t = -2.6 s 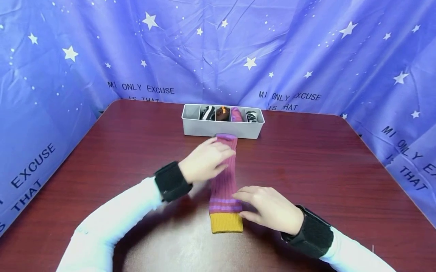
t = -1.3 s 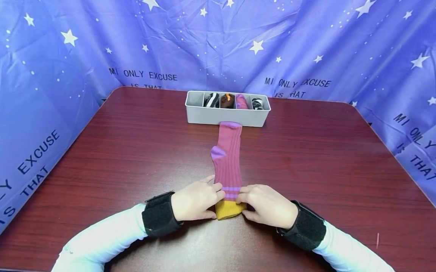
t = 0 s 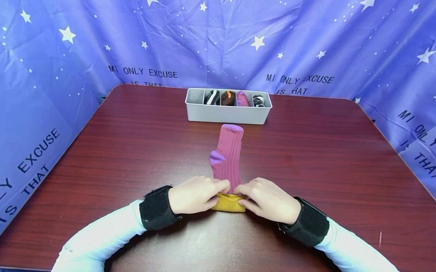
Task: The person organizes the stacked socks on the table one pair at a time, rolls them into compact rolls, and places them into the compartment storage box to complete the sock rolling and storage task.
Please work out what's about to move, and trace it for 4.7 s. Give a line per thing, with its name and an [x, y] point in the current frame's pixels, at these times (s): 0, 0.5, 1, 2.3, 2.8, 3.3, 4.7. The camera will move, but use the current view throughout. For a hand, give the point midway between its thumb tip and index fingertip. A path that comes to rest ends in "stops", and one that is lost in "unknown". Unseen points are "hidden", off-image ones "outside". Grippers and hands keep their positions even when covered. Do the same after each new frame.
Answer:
left hand: [225, 197] [224, 202] [220, 205] [227, 197] [228, 209] [225, 207] [228, 201]

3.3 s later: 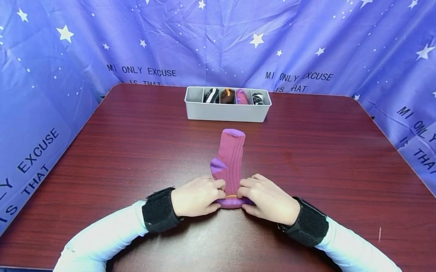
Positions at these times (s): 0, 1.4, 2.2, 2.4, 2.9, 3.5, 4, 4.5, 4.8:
pink and purple pair of socks with yellow cuffs: [230, 172] [232, 172] [230, 177] [230, 177] [230, 178] [231, 185] stops

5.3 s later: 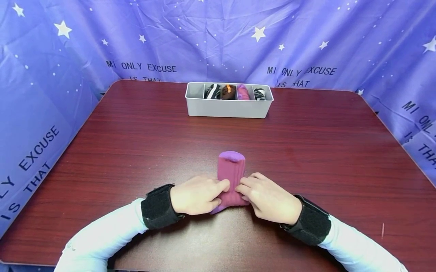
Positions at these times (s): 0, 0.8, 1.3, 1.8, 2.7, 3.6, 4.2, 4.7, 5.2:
pink and purple pair of socks with yellow cuffs: [232, 183] [229, 185] [229, 187] [229, 180] [227, 200] [230, 198] [226, 197] [230, 195] [228, 201]
right hand: [250, 196] [242, 195] [243, 197] [244, 193] [243, 208] [243, 197] [241, 201] [242, 196] [239, 199]

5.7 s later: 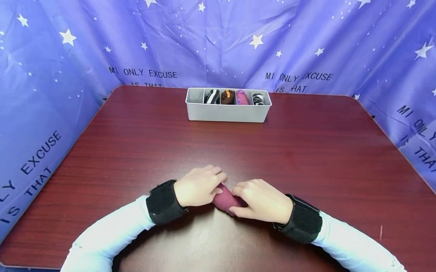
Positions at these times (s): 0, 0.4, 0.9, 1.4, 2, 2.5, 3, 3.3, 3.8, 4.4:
pink and purple pair of socks with yellow cuffs: [225, 199] [221, 197] [214, 189] [220, 193] [218, 194] [193, 106] [197, 90] [200, 93] [205, 95] hidden
left hand: [226, 187] [218, 189] [221, 186] [226, 194] [225, 194] [203, 110] [201, 86] [204, 90] [208, 91] [209, 93]
right hand: [241, 207] [237, 205] [226, 201] [260, 116] [274, 95] stops

